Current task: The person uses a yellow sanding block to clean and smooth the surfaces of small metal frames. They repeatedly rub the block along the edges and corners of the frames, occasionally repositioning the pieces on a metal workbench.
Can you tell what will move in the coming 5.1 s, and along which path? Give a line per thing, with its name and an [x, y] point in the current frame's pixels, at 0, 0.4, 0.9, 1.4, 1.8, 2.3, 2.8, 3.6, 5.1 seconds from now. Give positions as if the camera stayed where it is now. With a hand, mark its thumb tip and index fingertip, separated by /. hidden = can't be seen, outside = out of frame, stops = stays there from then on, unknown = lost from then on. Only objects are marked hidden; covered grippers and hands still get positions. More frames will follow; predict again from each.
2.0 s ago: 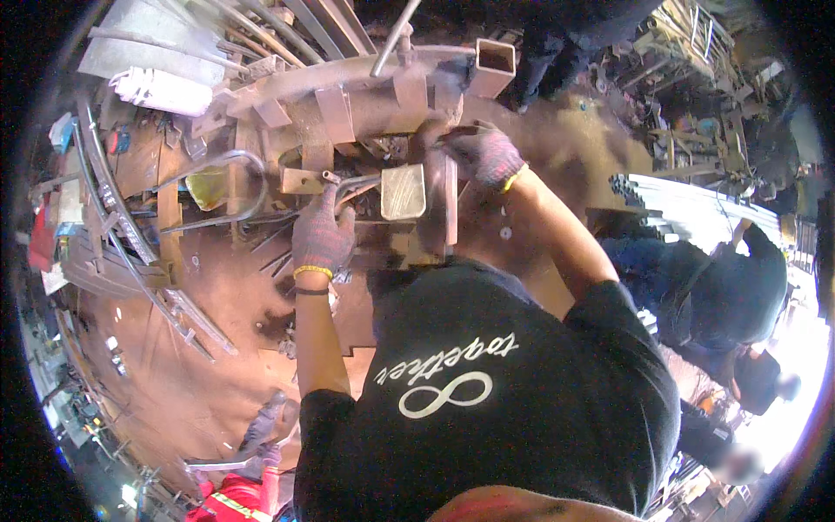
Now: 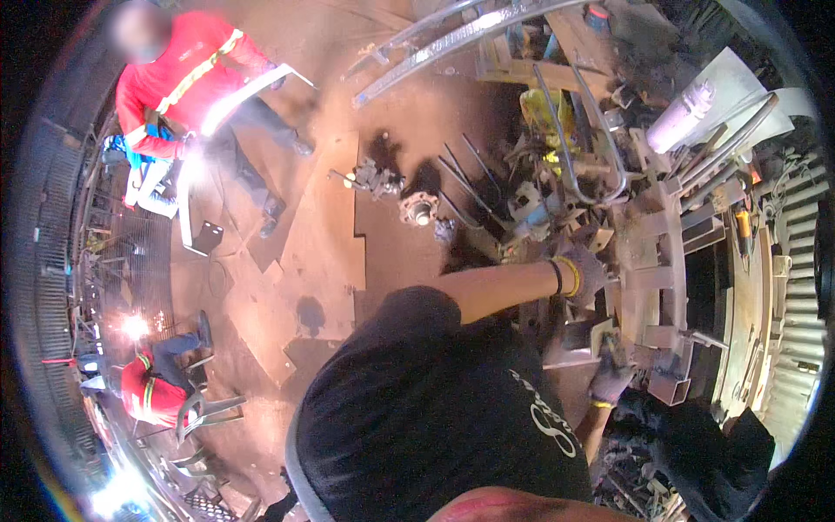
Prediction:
small metal frame with U-shaped brackets and cross rod: [599, 320] [597, 326] [597, 307] [596, 288] [607, 303] [597, 302] [594, 283] [594, 280] [597, 250]
yellow sanding block: [608, 342] hidden hidden hidden [599, 342] [541, 356] [401, 341] [343, 296] [348, 257]
left hand: [583, 297]/[584, 285] [587, 299]/[588, 288] [597, 305]/[595, 293] [584, 289]/[604, 277] [590, 297]/[609, 293] [584, 286]/[600, 287] [573, 270]/[593, 269] [575, 265]/[580, 264] [587, 236]/[595, 239]
right hand: [606, 349]/[609, 337] [603, 344]/[606, 333] [598, 340]/[604, 333] [588, 320]/[587, 324] [581, 311]/[587, 315] [540, 351]/[539, 355] [409, 342]/[399, 342] [348, 298]/[345, 287] [357, 264]/[350, 255]

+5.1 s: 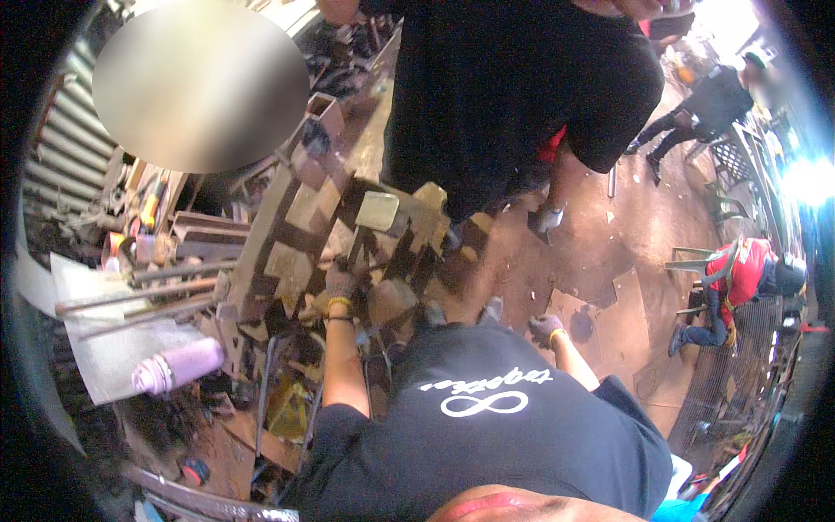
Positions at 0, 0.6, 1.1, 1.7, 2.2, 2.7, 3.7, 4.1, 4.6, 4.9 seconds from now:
small metal frame with U-shaped brackets and cross rod: [357, 248] [345, 260] [405, 271] [479, 201] [481, 215] [508, 210] [583, 152] [586, 130] [627, 163] [674, 150]
yellow sanding block: [535, 326] hidden hidden hidden hidden hidden [620, 327] [630, 292] [710, 239] [717, 212]
left hand: [362, 261]/[353, 257] [398, 249]/[401, 251] [420, 226]/[430, 233] [479, 209]/[486, 217] [483, 222]/[489, 232] [511, 216]/[516, 224] [580, 155]/[582, 155] [585, 131]/[580, 130] [626, 158]/[619, 157] [672, 148]/[670, 145]
right hand: [530, 318]/[533, 328] [543, 326]/[542, 335] [534, 337]/[536, 339] [541, 367]/[542, 368] [538, 389]/[530, 393] [532, 394]/[526, 397] [615, 318]/[610, 326] [629, 284]/[624, 293] [707, 234]/[705, 238] [716, 209]/[715, 213]

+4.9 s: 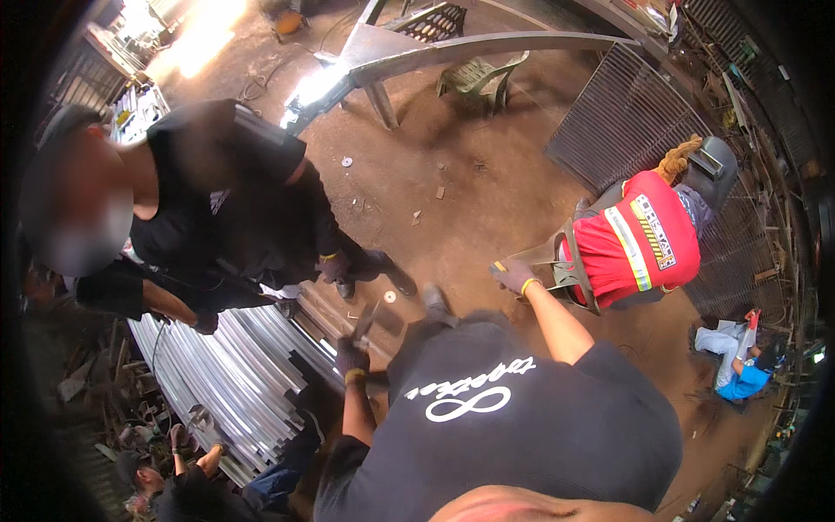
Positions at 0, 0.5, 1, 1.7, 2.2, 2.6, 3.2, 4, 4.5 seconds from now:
small metal frame with U-shaped brackets and cross rod: [363, 331] [382, 106] [357, 46] [357, 62] [360, 58] [359, 57] [356, 59] [351, 64] [352, 66]
yellow sanding block: [500, 268] [492, 161] [406, 26] [370, 36] [380, 32] [385, 29] [381, 30] [373, 29] [382, 26]
left hand: [359, 346]/[352, 337] [372, 120]/[370, 103] [358, 62]/[346, 51] [355, 74]/[346, 58] [355, 72]/[347, 54] [354, 70]/[345, 56] [351, 72]/[343, 58] [350, 72]/[339, 61] [352, 73]/[337, 62]
right hand: [495, 274]/[500, 273] [483, 160]/[484, 166] [399, 26]/[401, 31] [367, 36]/[369, 34] [375, 33]/[377, 33] [376, 30]/[385, 31] [372, 33]/[382, 34] [368, 32]/[370, 33] [378, 29]/[375, 28]

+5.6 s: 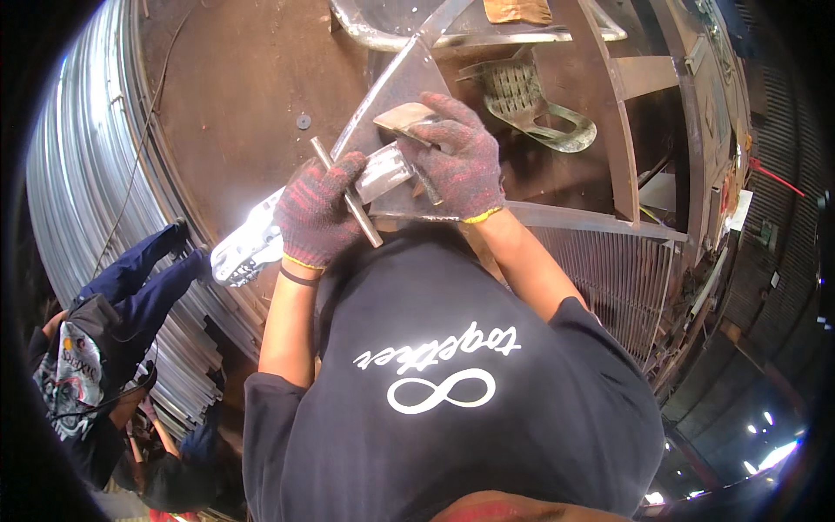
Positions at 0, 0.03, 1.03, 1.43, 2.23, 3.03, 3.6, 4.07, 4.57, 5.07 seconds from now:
small metal frame with U-shaped brackets and cross rod: [376, 176] [377, 176] [377, 171] [377, 163] [375, 177] [375, 185] [374, 174] [374, 176] [375, 177] [407, 181]
yellow sanding block: [420, 163] [425, 163] [416, 171] [443, 125] [470, 149] [421, 184] [454, 140] [503, 126] [475, 154] [513, 133]
left hand: [359, 196]/[362, 157] [359, 196]/[361, 156] [360, 199]/[355, 152] [358, 195]/[352, 153] [357, 210]/[354, 164] [357, 214]/[353, 164] [356, 205]/[351, 162] [362, 207]/[354, 158] [379, 214]/[357, 165] [369, 196]/[407, 167]
right hand: [413, 144]/[418, 129] [416, 134]/[423, 119] [417, 141]/[430, 128] [434, 119]/[445, 110] [464, 136]/[467, 130] [427, 156]/[431, 143] [445, 128]/[454, 115] [501, 108]/[496, 104] [475, 136]/[463, 140] [506, 130]/[505, 126]

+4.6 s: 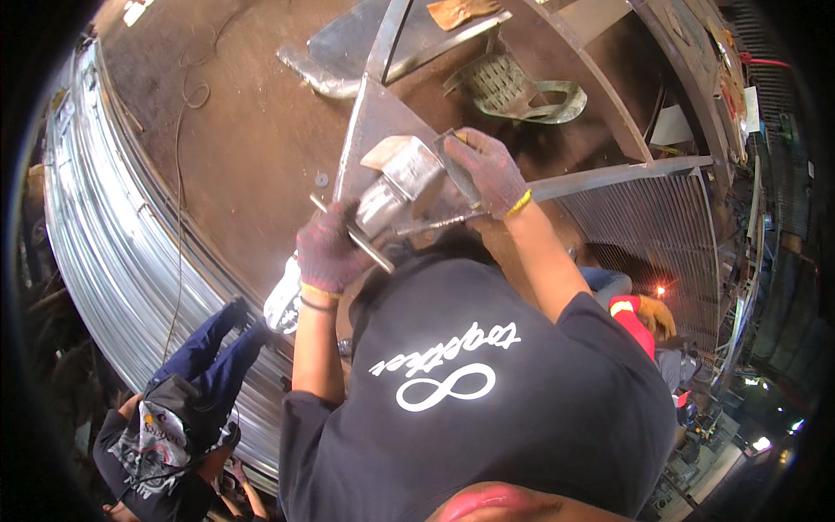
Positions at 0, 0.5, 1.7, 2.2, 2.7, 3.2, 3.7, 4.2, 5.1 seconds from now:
small metal frame with U-shaped brackets and cross rod: [376, 209] [402, 203] [422, 213] [419, 205] [415, 210] [417, 214] [418, 209] [405, 202] [416, 199]
yellow sanding block: [455, 159] [477, 128] hidden [422, 140] [438, 118] [451, 137] [452, 154] [402, 110] [445, 147]
left hand: [390, 238]/[356, 203] [377, 226]/[395, 192] [397, 237]/[417, 213] [396, 230]/[416, 202] [388, 232]/[404, 222] [390, 236]/[402, 217] [391, 230]/[407, 215] [374, 227]/[397, 202] [384, 225]/[405, 202]
right hand: [447, 143]/[441, 151] [467, 128]/[469, 124] [411, 134]/[396, 91] [422, 148]/[420, 95] [431, 125]/[450, 110] [448, 148]/[480, 139] [439, 153]/[461, 103] [398, 131]/[429, 64] [426, 151]/[459, 96]

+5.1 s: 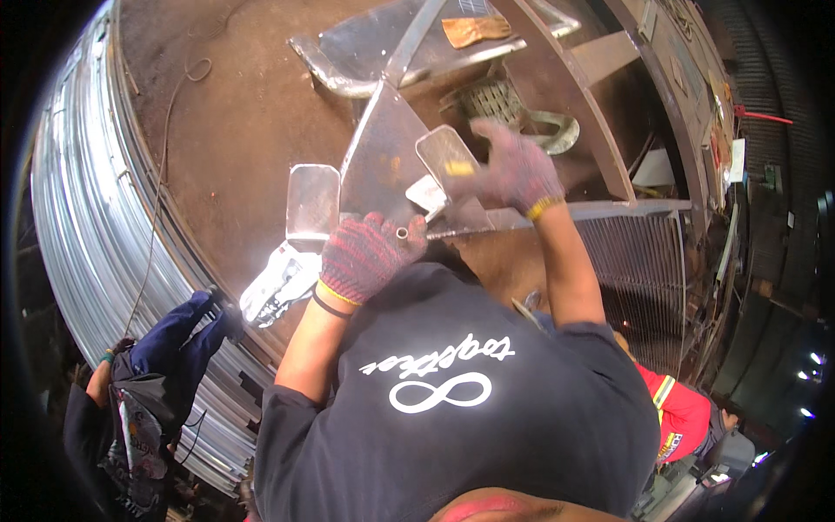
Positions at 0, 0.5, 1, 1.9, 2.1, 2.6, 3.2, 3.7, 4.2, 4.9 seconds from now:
small metal frame with U-shaped brackets and cross rod: [425, 217] [427, 223] [426, 234] [428, 236] [428, 238] [432, 240] [434, 216] [435, 198] stops
yellow sanding block: [458, 170] [462, 171] [466, 168] [442, 156] [434, 173] [449, 197] [446, 150] hidden hidden hidden
left hand: [390, 237]/[415, 218] [388, 245]/[415, 222] [393, 247]/[416, 231] [399, 253]/[418, 235] [399, 253]/[419, 236] [400, 259]/[425, 240] [409, 246]/[429, 223] [413, 233]/[436, 209] [417, 233]/[433, 216] [421, 241]/[432, 224]
right hand: [442, 171]/[477, 121] [457, 183]/[493, 135] [464, 182]/[487, 126] [439, 176]/[464, 104] [435, 194]/[460, 108] [453, 214]/[476, 132] [440, 166]/[479, 108] [445, 129]/[471, 93] [452, 92]/[496, 65] [431, 86]/[471, 48]

